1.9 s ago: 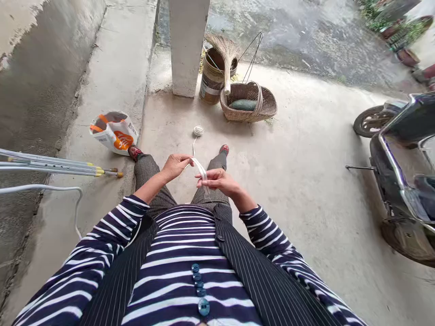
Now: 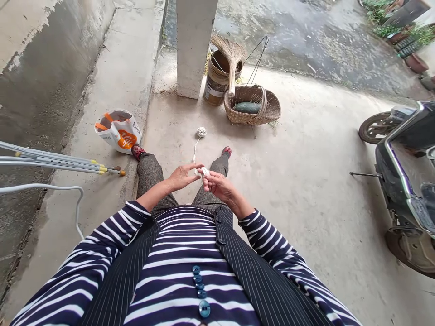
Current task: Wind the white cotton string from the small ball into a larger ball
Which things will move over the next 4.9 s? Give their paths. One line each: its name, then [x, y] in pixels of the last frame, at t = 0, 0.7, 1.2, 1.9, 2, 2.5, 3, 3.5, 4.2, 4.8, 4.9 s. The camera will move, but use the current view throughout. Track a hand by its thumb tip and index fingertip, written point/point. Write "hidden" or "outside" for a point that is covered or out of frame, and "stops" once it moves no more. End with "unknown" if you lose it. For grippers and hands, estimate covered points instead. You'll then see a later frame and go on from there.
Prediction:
white cotton string: [205, 172] [214, 157] [203, 169] [206, 173] [206, 174] [215, 171] [215, 171] [214, 173] [211, 168] [215, 154] [217, 154]
left hand: [202, 175]/[204, 168] [204, 180]/[208, 183] [204, 166]/[200, 176] [197, 169]/[200, 165] [199, 174]/[202, 167] [206, 175]/[205, 178] [186, 178]/[189, 177] [203, 180]/[206, 169] [191, 166]/[196, 166] [211, 172]/[207, 173] [210, 176]/[206, 175]
right hand: [203, 175]/[197, 172] [212, 160]/[206, 151] [206, 172]/[200, 171] [206, 175]/[197, 177] [205, 177]/[197, 179] [214, 173]/[207, 176] [221, 171]/[227, 181] [214, 176]/[209, 178] [214, 172]/[205, 174] [215, 155]/[206, 154] [217, 155]/[208, 154]

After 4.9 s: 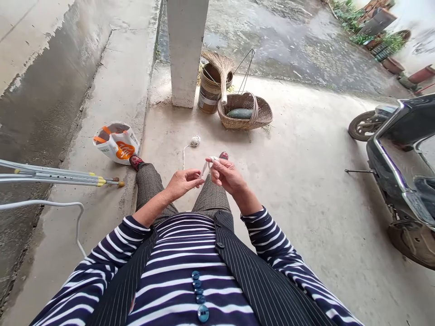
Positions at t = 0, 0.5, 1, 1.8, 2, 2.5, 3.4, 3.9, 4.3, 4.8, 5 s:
white cotton string: [212, 160] [210, 159] [211, 156] [206, 154] [206, 152] [202, 171] [201, 171] [196, 164] [208, 149] [212, 147] [213, 148]
left hand: [207, 182]/[203, 181] [197, 177]/[197, 187] [202, 180]/[199, 195] [205, 167]/[208, 164] [209, 176]/[207, 180] [197, 151]/[200, 158] [203, 175]/[202, 177] [198, 166]/[192, 174] [201, 182]/[205, 184] [196, 183]/[201, 181] [192, 178]/[194, 180]
right hand: [212, 162]/[203, 161] [213, 160]/[204, 159] [210, 158]/[201, 152] [207, 159]/[198, 150] [208, 157]/[200, 149] [200, 180]/[198, 174] [202, 174]/[193, 177] [200, 170]/[186, 163] [209, 155]/[200, 143] [211, 153]/[205, 140] [212, 154]/[204, 141]

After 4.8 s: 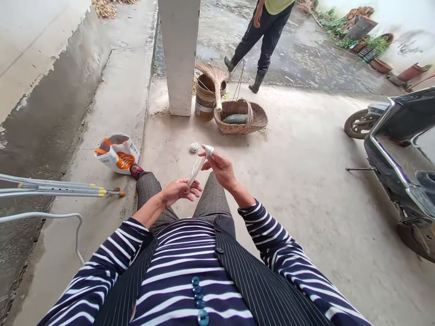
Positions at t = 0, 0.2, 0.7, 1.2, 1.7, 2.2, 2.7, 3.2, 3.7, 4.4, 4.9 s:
white cotton string: [207, 152] [208, 153] [216, 155] [243, 164] [205, 144] [196, 146] [193, 147] [202, 150] [205, 151] [202, 162] [191, 181]
left hand: [194, 189]/[199, 186] [190, 184]/[192, 186] [175, 153]/[177, 152] [160, 160]/[163, 162] [190, 168]/[193, 165] [194, 171]/[194, 164] [188, 165]/[190, 167] [192, 182]/[195, 185] [203, 187]/[207, 190] [200, 191]/[203, 196] [190, 169]/[192, 174]
right hand: [207, 158]/[200, 146] [207, 159]/[199, 147] [208, 163]/[198, 147] [217, 182]/[206, 156] [201, 150]/[196, 137] [193, 154]/[187, 140] [188, 154]/[183, 139] [199, 155]/[193, 143] [203, 156]/[198, 144] [205, 167]/[195, 157] [197, 195]/[193, 188]

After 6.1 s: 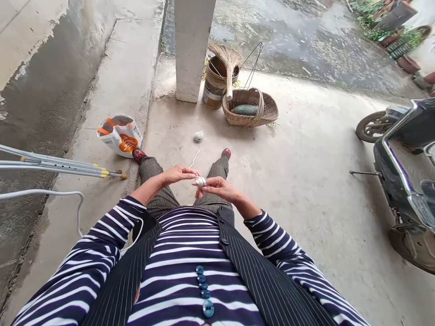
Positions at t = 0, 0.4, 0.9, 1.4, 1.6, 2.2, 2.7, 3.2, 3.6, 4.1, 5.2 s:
white cotton string: [200, 182] [201, 183] [208, 182] [203, 187] [207, 185] [221, 177] [210, 184] [208, 176] [216, 153] [218, 148] [240, 128]
left hand: [198, 178]/[199, 180] [194, 179]/[194, 180] [200, 179]/[200, 180] [192, 174]/[188, 178] [194, 182]/[193, 185] [197, 184]/[195, 189] [194, 171]/[194, 173] [213, 187]/[212, 191] [207, 173]/[210, 178] [218, 165]/[217, 160] [185, 144]/[192, 144]
right hand: [202, 189]/[190, 186] [203, 190]/[192, 189] [210, 191]/[200, 191] [209, 197]/[196, 201] [214, 194]/[200, 197] [225, 185]/[216, 187] [218, 195]/[205, 197] [207, 186]/[196, 188] [213, 163]/[203, 159] [209, 167]/[204, 147] [222, 146]/[211, 116]

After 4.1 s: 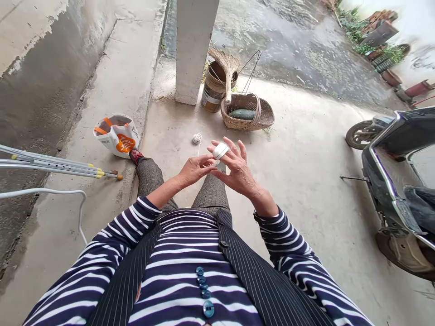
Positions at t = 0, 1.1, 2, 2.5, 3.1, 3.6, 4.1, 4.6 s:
white cotton string: [220, 151] [243, 132] [324, 84] [273, 103] [226, 124] [223, 124] [224, 129] [216, 139]
left hand: [219, 168]/[218, 162] [187, 146]/[193, 146] [210, 175]/[205, 179] [166, 181]/[167, 182] [219, 147]/[217, 142] [205, 146]/[210, 144] [197, 156]/[202, 161] [187, 171]/[192, 180]
right hand: [211, 169]/[206, 149] [227, 149]/[218, 120] [255, 129]/[325, 15] [244, 129]/[269, 69] [218, 145]/[210, 111] [218, 146]/[210, 112] [221, 150]/[208, 118] [223, 154]/[207, 134]

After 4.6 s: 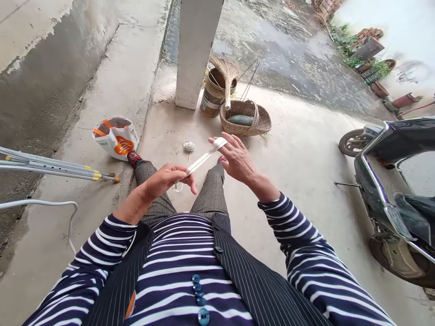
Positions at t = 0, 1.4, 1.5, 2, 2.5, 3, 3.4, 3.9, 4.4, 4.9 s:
white cotton string: [217, 145] [201, 179] [203, 177] [210, 164] [211, 165] [203, 177] [209, 170] [209, 162] stops
left hand: [189, 176]/[193, 186] [196, 179]/[200, 177] [198, 179]/[201, 177] [198, 177]/[200, 179] [197, 173]/[196, 183] [199, 177]/[195, 182] [195, 183]/[195, 187] [199, 196]/[199, 203] [193, 183]/[191, 193] [203, 176]/[204, 168]
right hand: [224, 160]/[208, 139] [206, 204]/[189, 178] [206, 204]/[190, 177] [208, 197]/[197, 160] [208, 194]/[196, 161] [202, 213]/[183, 175] [210, 195]/[190, 168] [222, 171]/[195, 162] [218, 165]/[197, 155] [213, 163]/[194, 157]

